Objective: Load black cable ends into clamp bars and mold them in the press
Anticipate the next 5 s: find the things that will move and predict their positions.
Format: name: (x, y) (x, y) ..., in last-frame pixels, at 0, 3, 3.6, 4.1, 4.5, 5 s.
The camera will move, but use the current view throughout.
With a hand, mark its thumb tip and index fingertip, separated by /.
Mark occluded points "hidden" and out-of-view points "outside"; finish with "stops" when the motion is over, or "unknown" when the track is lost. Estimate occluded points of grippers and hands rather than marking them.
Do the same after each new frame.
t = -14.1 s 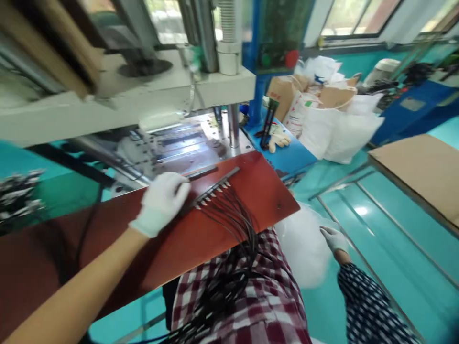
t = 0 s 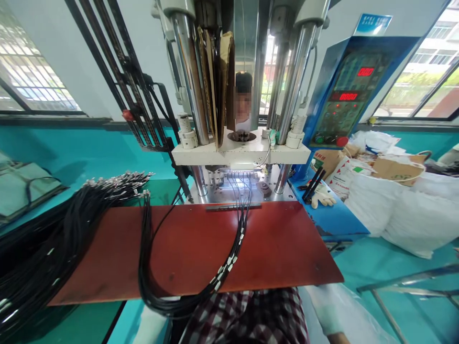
bundle of black cables with metal ends: hidden outside outside (216, 323) (259, 296) (242, 311)

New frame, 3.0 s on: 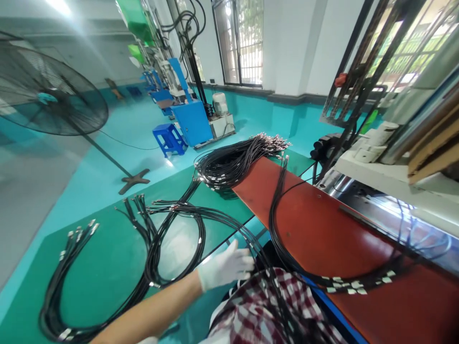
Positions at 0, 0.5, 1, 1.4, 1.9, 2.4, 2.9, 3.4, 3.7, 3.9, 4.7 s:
metal clamp bar: (380, 235) (380, 235) (380, 235) (380, 235) (384, 240) (349, 224) (415, 273) (424, 273) (411, 274) (410, 260) (405, 271)
bundle of black cables with metal ends: (255, 250) (251, 245) (309, 314) outside outside outside (336, 319) (321, 316) (330, 319) (336, 323) (333, 314)
left hand: (241, 242)/(250, 261) (239, 164)/(240, 169) (306, 192)/(310, 191) outside (375, 235)/(369, 229) (349, 224)/(337, 231) (433, 270)/(410, 284) (429, 279)/(398, 277) (431, 277)/(400, 281) (418, 256)/(392, 267) (414, 270)/(395, 284)

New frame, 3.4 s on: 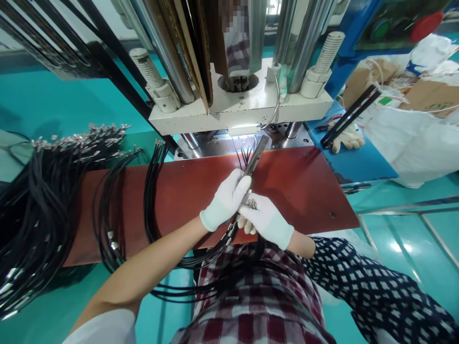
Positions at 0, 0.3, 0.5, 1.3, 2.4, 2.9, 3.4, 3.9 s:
metal clamp bar: (248, 174) (243, 184) (237, 175) (239, 185) (243, 181) (237, 178) (239, 184) (244, 178)
bundle of black cables with metal ends: (219, 285) (220, 284) (225, 279) (219, 279) (214, 276) (217, 273) (215, 273) (213, 273)
left hand: (251, 176)/(244, 188) (249, 176)/(245, 192) (238, 168)/(235, 188) (241, 180)/(243, 197) (246, 182)/(239, 195) (240, 177)/(236, 192) (242, 179)/(243, 195) (246, 183)/(240, 195)
right hand: (236, 207)/(239, 211) (240, 214)/(256, 221) (253, 214)/(260, 219) (251, 213)/(245, 219) (237, 210)/(243, 214) (249, 200)/(253, 202) (239, 202)/(242, 210) (237, 200)/(246, 216)

